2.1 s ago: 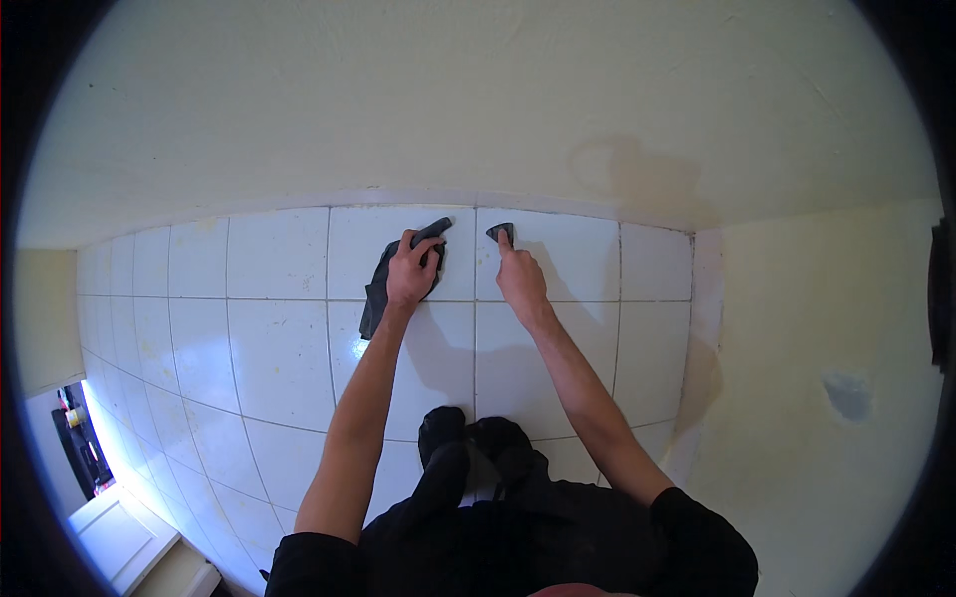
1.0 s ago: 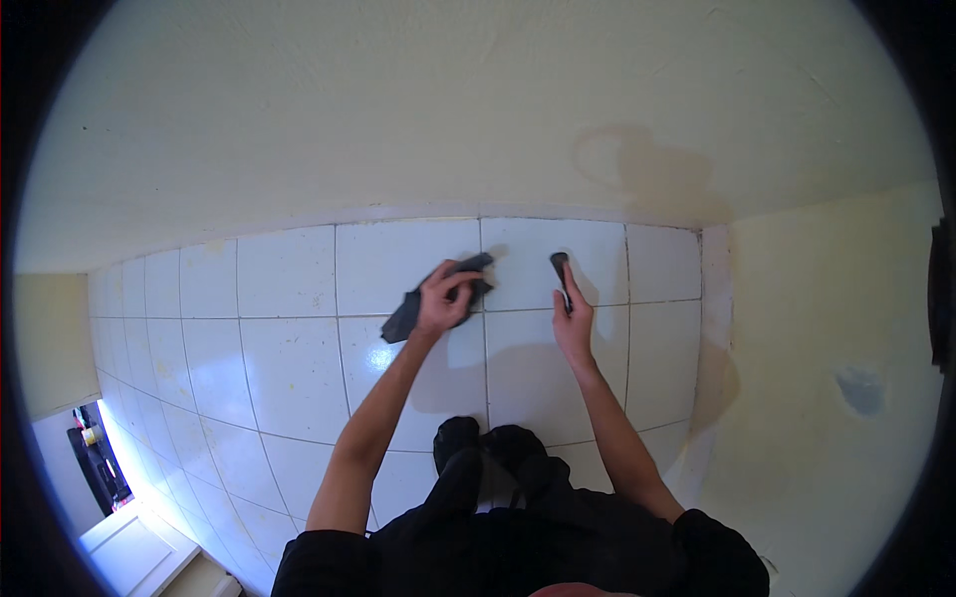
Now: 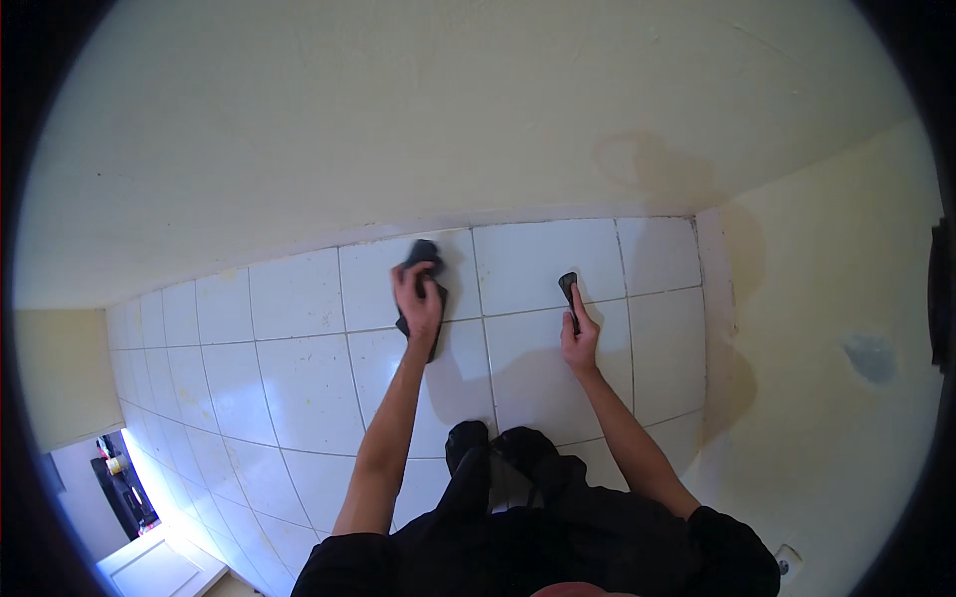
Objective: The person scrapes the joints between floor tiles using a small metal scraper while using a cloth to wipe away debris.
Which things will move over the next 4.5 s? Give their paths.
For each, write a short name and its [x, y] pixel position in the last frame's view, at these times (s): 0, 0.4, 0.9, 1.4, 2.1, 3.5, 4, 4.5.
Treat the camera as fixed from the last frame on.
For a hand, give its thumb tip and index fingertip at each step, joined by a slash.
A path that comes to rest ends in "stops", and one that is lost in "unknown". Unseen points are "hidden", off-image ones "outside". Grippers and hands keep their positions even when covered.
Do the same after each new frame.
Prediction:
dark gray cloth: [423, 290] [483, 260] [389, 297] [415, 286] [416, 286] [423, 275] [465, 269] [427, 278]
small metal scraper: [572, 298] [570, 301] [545, 293] [504, 264] [504, 261] [565, 296] stops
left hand: [425, 279]/[429, 265] [525, 264]/[539, 248] [394, 273]/[398, 262] [449, 267]/[453, 253] [450, 269]/[454, 255] [451, 255]/[453, 239] [515, 266]/[529, 247] [446, 256]/[448, 238]
right hand: [568, 314]/[576, 285] [569, 317]/[575, 287] [546, 307]/[548, 277] [509, 287]/[506, 252] [503, 277]/[506, 252] [563, 309]/[567, 283] stops

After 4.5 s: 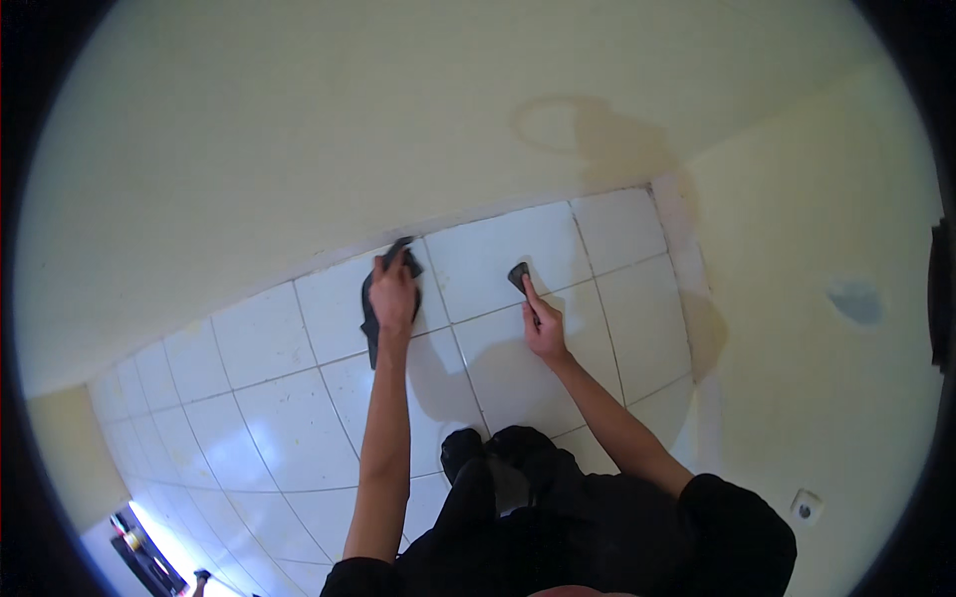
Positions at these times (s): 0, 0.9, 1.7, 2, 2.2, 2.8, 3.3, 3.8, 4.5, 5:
dark gray cloth: [387, 294] [434, 264] [492, 245] [403, 274] [375, 309] [475, 257] [358, 312] [497, 314] [371, 297] [375, 299]
small metal scraper: [527, 290] [527, 297] [595, 312] [588, 305] [585, 304] [585, 338] [581, 338] [582, 336] [507, 314] [467, 298]
left hand: [402, 268]/[401, 249] [464, 249]/[471, 234] [522, 242]/[532, 223] [424, 259]/[430, 240] [369, 275]/[364, 256] [515, 247]/[521, 238] [352, 285]/[352, 268] [549, 315]/[561, 304] [389, 269]/[393, 254] [402, 273]/[406, 258]
right hand: [526, 304]/[528, 275] [524, 313]/[532, 280] [587, 324]/[606, 302] [580, 316]/[602, 293] [579, 313]/[601, 288] [577, 343]/[575, 340] [574, 339]/[573, 335] [577, 340]/[573, 335] [513, 333]/[511, 301] [476, 321]/[466, 288]

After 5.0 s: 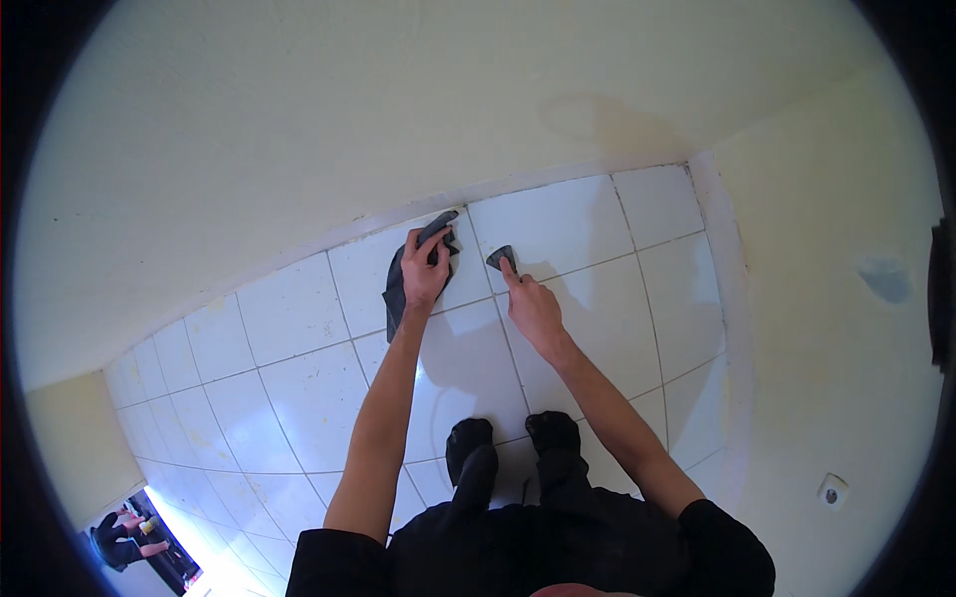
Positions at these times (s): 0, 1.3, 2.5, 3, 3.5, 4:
dark gray cloth: [414, 270] [414, 268] [416, 268] [415, 268] [410, 270] [510, 287]
small metal scraper: [508, 270] [499, 271] [496, 274] [494, 272] [499, 270] [587, 283]
left hand: [442, 243]/[447, 228] [441, 241]/[446, 223] [441, 241]/[445, 231] [440, 241]/[444, 231] [434, 245]/[439, 232] [564, 282]/[575, 270]
right hand: [517, 294]/[507, 260] [503, 290]/[500, 259] [499, 293]/[497, 263] [497, 293]/[496, 262] [508, 293]/[499, 257] [586, 301]/[593, 276]

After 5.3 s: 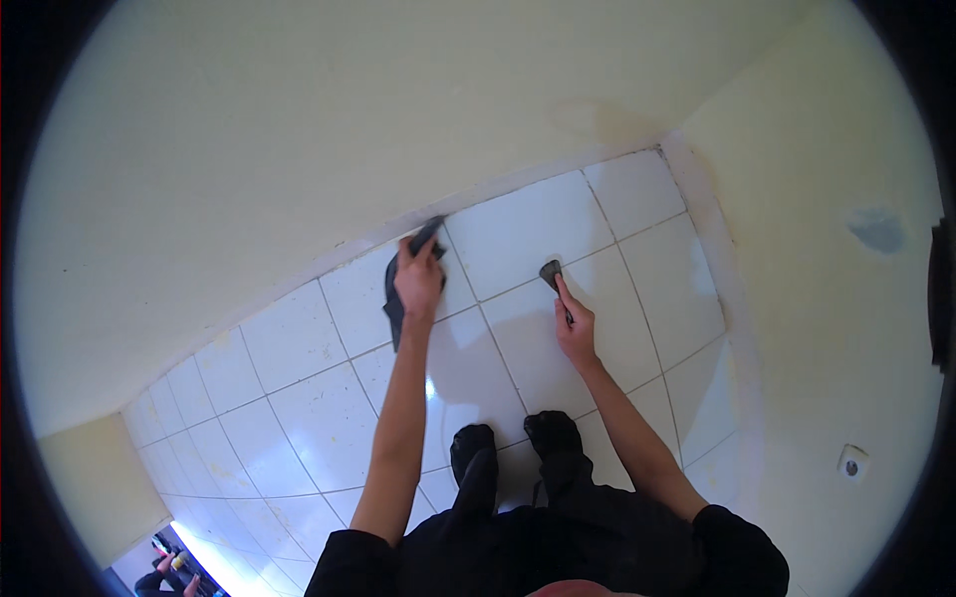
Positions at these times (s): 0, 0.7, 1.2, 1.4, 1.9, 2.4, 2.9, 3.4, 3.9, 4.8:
dark gray cloth: [409, 278] [379, 332] [373, 316] [349, 326] [505, 279] [384, 283] [378, 290] stops
small metal scraper: [557, 287] [403, 327] [421, 337] [471, 348] [588, 302] [565, 302] [500, 297] [485, 289] [478, 287] [477, 283]
left hand: [431, 255]/[434, 240] [348, 307]/[360, 286] [365, 298]/[353, 285] [328, 307]/[308, 302] [556, 291]/[558, 269] [407, 258]/[398, 242] [412, 273]/[409, 252] stops
right hand: [558, 303]/[561, 276] [411, 329]/[432, 350] [426, 345]/[427, 357] [479, 355]/[475, 369] [594, 312]/[578, 320] [572, 313]/[558, 311] [511, 320]/[498, 290] [494, 317]/[486, 280] [484, 312]/[477, 275] [482, 303]/[479, 271]

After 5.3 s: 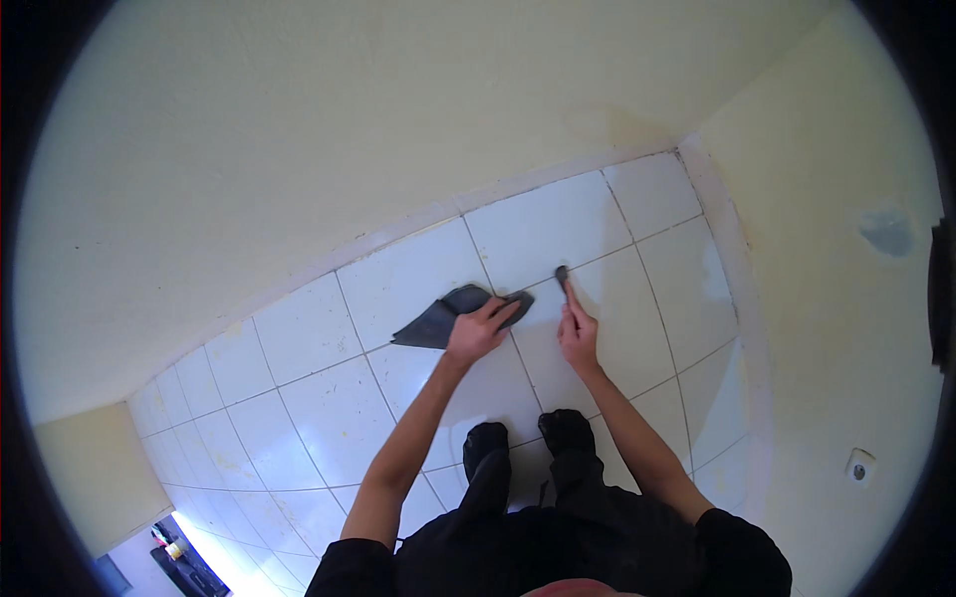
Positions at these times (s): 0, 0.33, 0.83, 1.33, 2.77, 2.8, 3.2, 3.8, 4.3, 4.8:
dark gray cloth: [454, 316] [449, 273] [392, 292] [391, 292] [443, 279] [437, 280] [430, 285] [429, 284] [482, 286] [442, 269]
small metal scraper: [566, 291] [570, 289] [503, 282] [496, 284] [536, 281] [529, 282] [510, 261] [504, 261] [579, 257] [563, 272]
left hand: [505, 329]/[519, 303] [485, 256]/[490, 230] [415, 269]/[413, 245] [415, 268]/[411, 244] [471, 260]/[474, 228] [457, 258]/[457, 226] [446, 262]/[441, 232] [445, 263]/[442, 231] [531, 286]/[555, 259] [448, 248]/[441, 223]
right hand: [555, 311]/[558, 282] [569, 306]/[573, 279] [514, 305]/[502, 272] [502, 307]/[498, 274] [549, 294]/[544, 267] [541, 295]/[534, 269] [517, 282]/[511, 251] [513, 280]/[506, 251] [578, 277]/[580, 248] [567, 289]/[565, 262]

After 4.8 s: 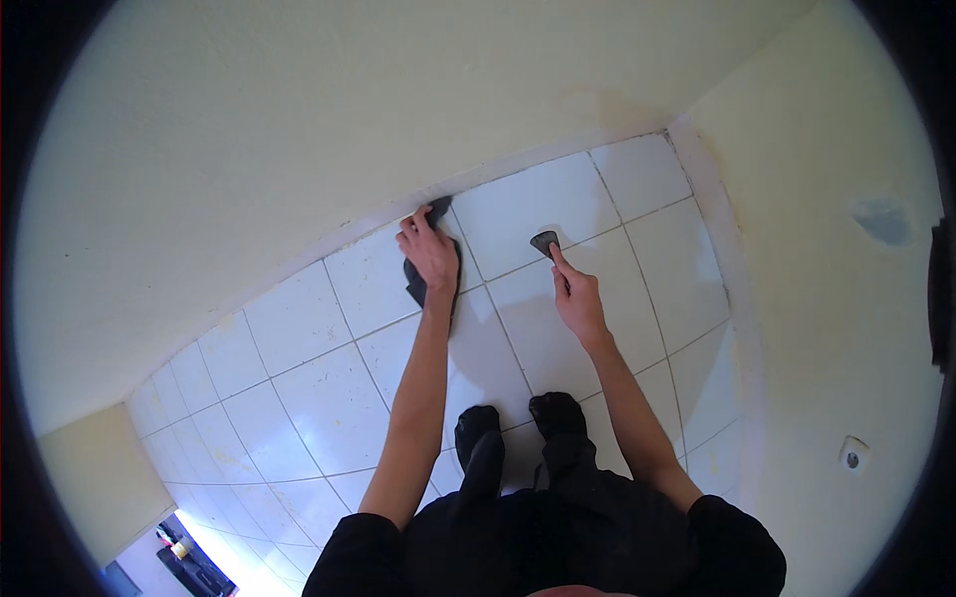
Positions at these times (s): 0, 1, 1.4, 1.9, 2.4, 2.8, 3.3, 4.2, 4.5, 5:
dark gray cloth: [430, 254] [549, 229] [439, 278] [503, 284] [519, 221] [438, 276] [430, 280] [444, 274] stops
small metal scraper: [551, 254] [648, 281] [643, 277] [642, 276] [642, 279] [634, 270] [568, 244] [555, 243] stops
left hand: [436, 232]/[428, 208] [578, 212]/[572, 180] [444, 244]/[425, 218] [554, 276]/[565, 249] [547, 203]/[543, 172] [443, 241]/[427, 215] [435, 245]/[427, 222] [466, 257]/[470, 230] stops
right hand: [555, 271]/[553, 244] [640, 292]/[653, 272] [637, 288]/[649, 267] [635, 285]/[648, 264] [636, 291]/[647, 269] [633, 285]/[649, 256] [580, 273]/[573, 241] [657, 312]/[677, 330] [757, 482]/[756, 474] [766, 516]/[762, 506]

